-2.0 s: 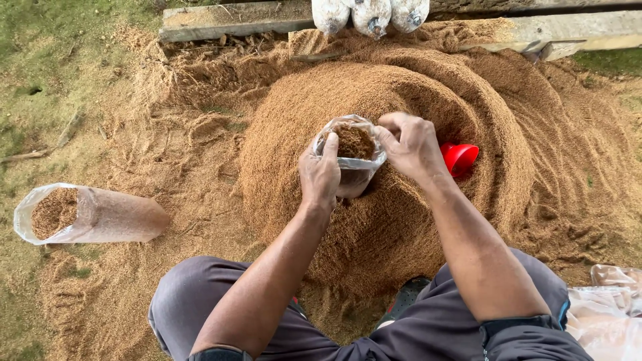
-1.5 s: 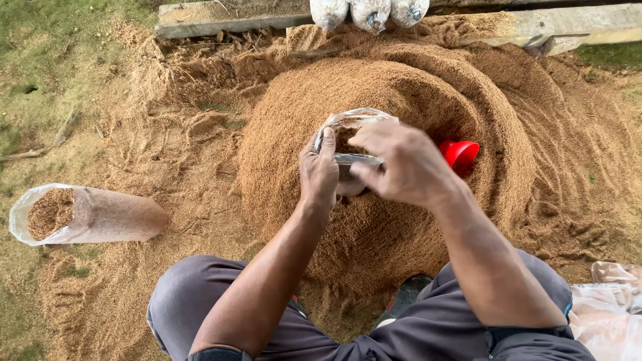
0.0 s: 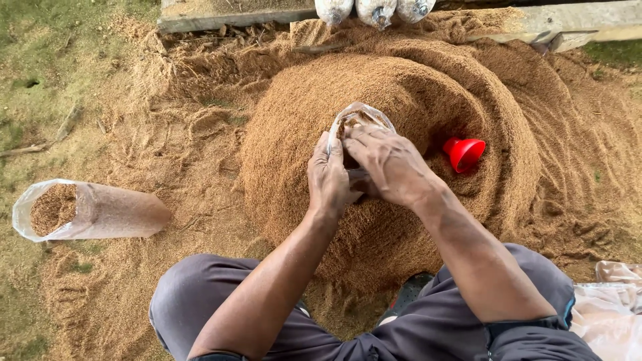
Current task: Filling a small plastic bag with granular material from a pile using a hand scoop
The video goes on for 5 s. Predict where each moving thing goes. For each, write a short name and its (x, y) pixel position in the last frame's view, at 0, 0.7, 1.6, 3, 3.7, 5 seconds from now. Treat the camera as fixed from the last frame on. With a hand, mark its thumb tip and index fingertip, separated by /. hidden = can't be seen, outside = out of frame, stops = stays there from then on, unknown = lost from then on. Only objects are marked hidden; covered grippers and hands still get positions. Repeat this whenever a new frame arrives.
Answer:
clear plastic bag of sawdust: (356, 148) (356, 131) (360, 158) (367, 151) (357, 156) (354, 150)
left hand: (341, 138)/(345, 132) (370, 137)/(337, 130) (336, 126)/(346, 138) (359, 166)/(358, 168) (330, 161)/(337, 126) (362, 173)/(332, 152)
right hand: (354, 157)/(344, 146) (349, 151)/(357, 146) (372, 118)/(373, 126) (397, 114)/(391, 120) (351, 196)/(355, 160) (336, 197)/(343, 141)

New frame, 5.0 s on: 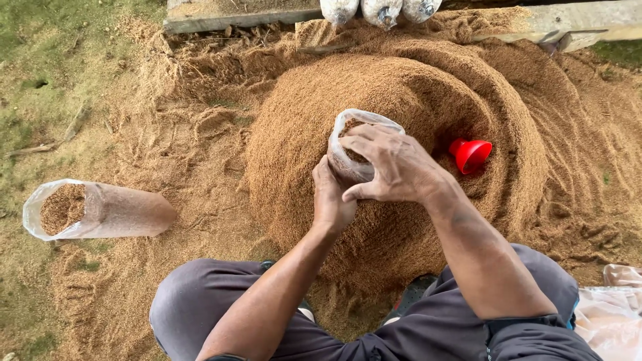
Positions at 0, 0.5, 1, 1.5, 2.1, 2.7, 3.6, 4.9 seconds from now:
clear plastic bag of sawdust: (356, 150) (362, 148) (366, 147) (362, 146) (363, 144) (366, 139) (366, 143) (360, 145)
red plastic funnel-shaped scoop: (470, 154) (470, 154) (465, 158) (463, 156) (430, 158) (443, 96) (425, 141) (452, 165)
left hand: (364, 174)/(334, 153) (382, 183)/(332, 139) (344, 177)/(330, 149) (355, 142)/(333, 152) (353, 144)/(344, 153) (356, 134)/(352, 145) (352, 141)/(348, 152) (354, 158)/(352, 162)
right hand: (338, 197)/(346, 142) (402, 125)/(399, 120) (483, 159)/(474, 145) (476, 152)/(478, 155) (427, 155)/(429, 155) (449, 100)/(453, 91) (420, 146)/(442, 126) (357, 181)/(349, 130)

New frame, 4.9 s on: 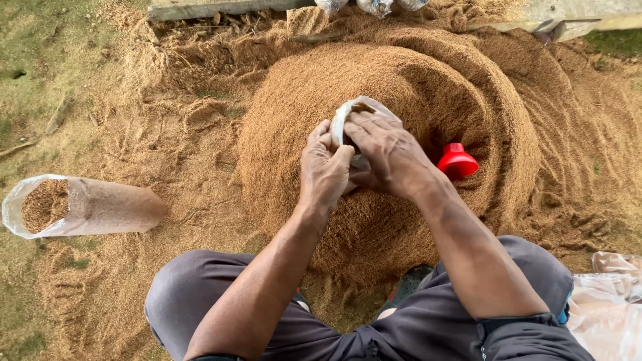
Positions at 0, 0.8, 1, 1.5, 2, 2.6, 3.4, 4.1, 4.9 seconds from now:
red plastic funnel-shaped scoop: (456, 161) (456, 161) (456, 161) (450, 147) (423, 131) (439, 105) (404, 89) (423, 134) (423, 134)
left hand: (349, 154)/(347, 158) (340, 142)/(336, 152) (336, 141)/(332, 150) (336, 139)/(333, 147) (338, 135)/(333, 146) (340, 131)/(336, 143) (339, 130)/(338, 144) (337, 130)/(338, 145) (338, 138)/(341, 155)
right hand: (352, 177)/(343, 125) (350, 164)/(353, 145) (409, 131)/(411, 115) (468, 144)/(465, 131) (419, 143)/(430, 129) (448, 106)/(443, 102) (401, 109)/(432, 78) (381, 155)/(389, 140) (351, 163)/(351, 141)

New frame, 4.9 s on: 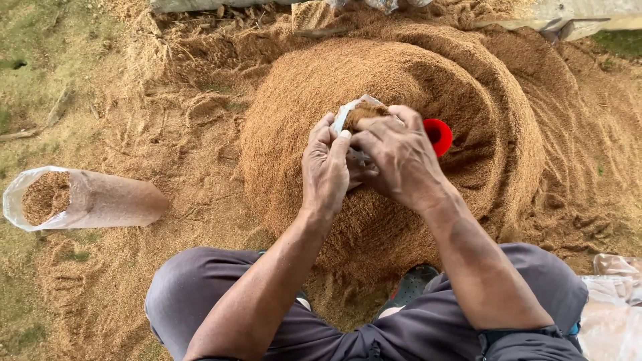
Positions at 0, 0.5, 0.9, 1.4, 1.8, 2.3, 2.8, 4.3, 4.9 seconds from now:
red plastic funnel-shaped scoop: (436, 136) (436, 136) (436, 136) (436, 136) (436, 136) (431, 139) (423, 145) (442, 80) hidden
left hand: (345, 136)/(348, 152) (348, 134)/(350, 152) (338, 127)/(343, 145) (341, 128)/(345, 144) (335, 125)/(340, 143) (339, 125)/(343, 143) (340, 124)/(344, 142) (341, 121)/(345, 131) (341, 121)/(346, 138)
right hand: (357, 161)/(357, 138) (351, 158)/(357, 148) (376, 149)/(380, 149) (361, 161)/(354, 134) (399, 118)/(405, 103) (451, 136)/(454, 132) (422, 155)/(425, 143) (434, 100)/(469, 79) (380, 157)/(397, 122)

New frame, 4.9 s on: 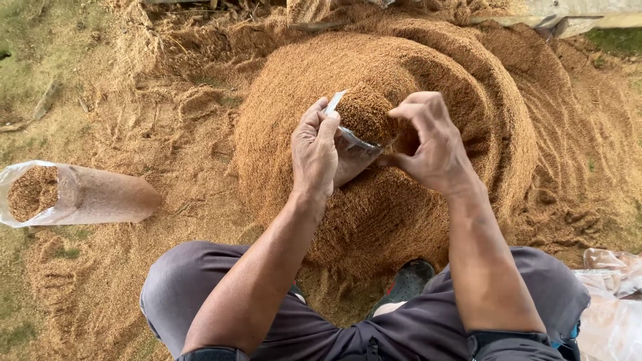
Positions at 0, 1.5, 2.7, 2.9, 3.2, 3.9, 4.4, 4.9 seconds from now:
clear plastic bag of sawdust: (359, 132) (340, 140) (342, 135) (339, 135) (342, 133) (347, 130) (345, 125) (343, 133)
left hand: (336, 116)/(341, 133) (330, 112)/(322, 111) (310, 100)/(317, 111) (306, 96)/(314, 108) (327, 119)/(314, 124) (321, 122)/(309, 119) (326, 115)/(321, 119) (321, 113)/(313, 119)
right hand: (376, 153)/(393, 117) (363, 157)/(353, 145) (349, 146)/(364, 132) (356, 137)/(360, 141) (353, 141)/(359, 143) (378, 121)/(377, 126) (352, 157)/(331, 118) (359, 146)/(368, 138)

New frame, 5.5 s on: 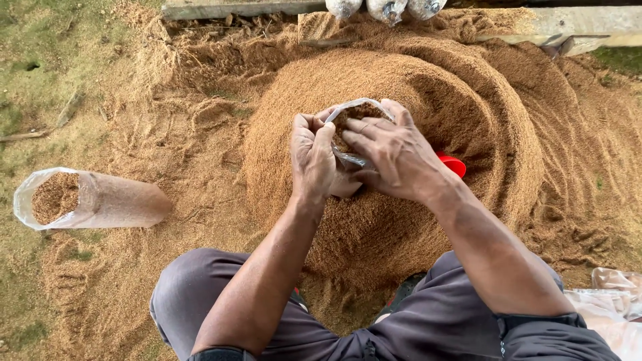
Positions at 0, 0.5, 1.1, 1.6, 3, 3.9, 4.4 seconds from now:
clear plastic bag of sawdust: (348, 143) (343, 150) (353, 137) (357, 132) (363, 123) (371, 121) (365, 138)
red plastic funnel-shaped scoop: (451, 165) (451, 165) (451, 165) (451, 165) (433, 144) (449, 85) (381, 105)
left hand: (333, 120)/(327, 122) (337, 113)/(318, 95) (358, 174)/(321, 131) (366, 161)/(336, 115) (343, 143)/(340, 111) (360, 125)/(357, 128) (383, 140)/(366, 114)
right hand: (353, 178)/(349, 133) (342, 175)/(346, 167) (344, 164)/(355, 157) (367, 147)/(373, 142) (421, 154)/(430, 143) (459, 91)/(451, 80) (384, 123)/(399, 91)

